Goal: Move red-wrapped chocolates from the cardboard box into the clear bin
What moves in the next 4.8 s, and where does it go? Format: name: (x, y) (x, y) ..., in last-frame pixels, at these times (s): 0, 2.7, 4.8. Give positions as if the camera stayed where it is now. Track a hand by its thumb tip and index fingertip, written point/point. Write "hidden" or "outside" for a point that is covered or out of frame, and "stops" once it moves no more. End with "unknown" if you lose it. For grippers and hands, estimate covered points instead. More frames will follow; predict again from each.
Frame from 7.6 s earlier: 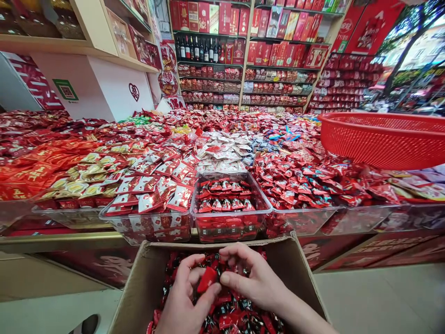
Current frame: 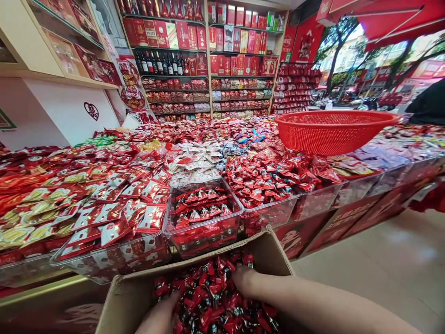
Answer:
red-wrapped chocolate: hidden (208, 268) (200, 295)
left hand: (172, 315)/(181, 293) (203, 263)/(207, 278) unknown
right hand: (248, 294)/(238, 282) (217, 259)/(219, 270) (202, 268)/(203, 273)

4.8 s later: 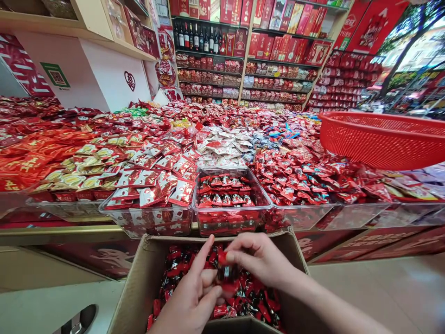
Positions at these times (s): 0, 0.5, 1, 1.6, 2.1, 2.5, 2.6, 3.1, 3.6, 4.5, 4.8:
right hand: (230, 246)/(229, 251) (210, 196)/(211, 198) (203, 203)/(206, 203) (211, 203)/(215, 204) (214, 201)/(220, 200) (216, 200)/(220, 202) (216, 201)/(220, 203) (206, 202)/(210, 204) (209, 207)/(206, 209) (227, 212)/(222, 212) (240, 214)/(236, 218)

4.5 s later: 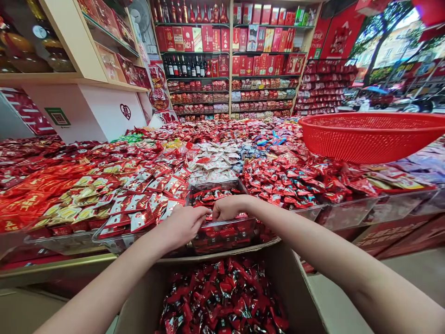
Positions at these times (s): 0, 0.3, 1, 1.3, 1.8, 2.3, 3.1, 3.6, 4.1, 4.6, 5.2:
red-wrapped chocolate: hidden hidden hidden hidden (209, 287) (217, 276) (214, 274) (220, 278) (228, 222) hidden hidden
left hand: (205, 214)/(212, 217) (178, 262)/(187, 247) (196, 300)/(200, 293) (195, 301)/(200, 295) (208, 293)/(206, 279) (219, 285)/(212, 264) (212, 285)/(199, 265) (210, 283)/(206, 261) (194, 290)/(191, 266) (191, 302)/(190, 280) (195, 310)/(195, 288)
right hand: (218, 228)/(215, 228) (225, 230)/(223, 234) unknown

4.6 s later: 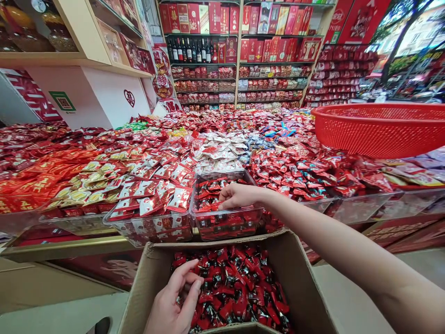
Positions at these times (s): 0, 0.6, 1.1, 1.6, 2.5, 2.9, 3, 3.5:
left hand: (199, 283)/(197, 263) (202, 290)/(202, 271) (197, 290)/(199, 278) unknown
right hand: (221, 210)/(224, 210) (220, 213)/(221, 214) (225, 220)/(223, 224) (237, 302)/(225, 286) (228, 259)/(226, 262) (229, 270)/(225, 252) (229, 261)/(230, 265) (225, 270)/(230, 268)

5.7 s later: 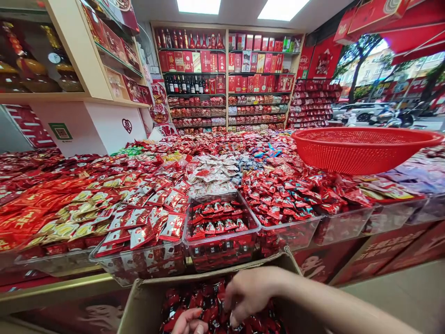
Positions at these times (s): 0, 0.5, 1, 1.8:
red-wrapped chocolate: hidden hidden (204, 293) (219, 291)
right hand: (234, 325)/(239, 321) (238, 307)/(231, 304) (212, 287)/(212, 289) (226, 280)/(217, 274)

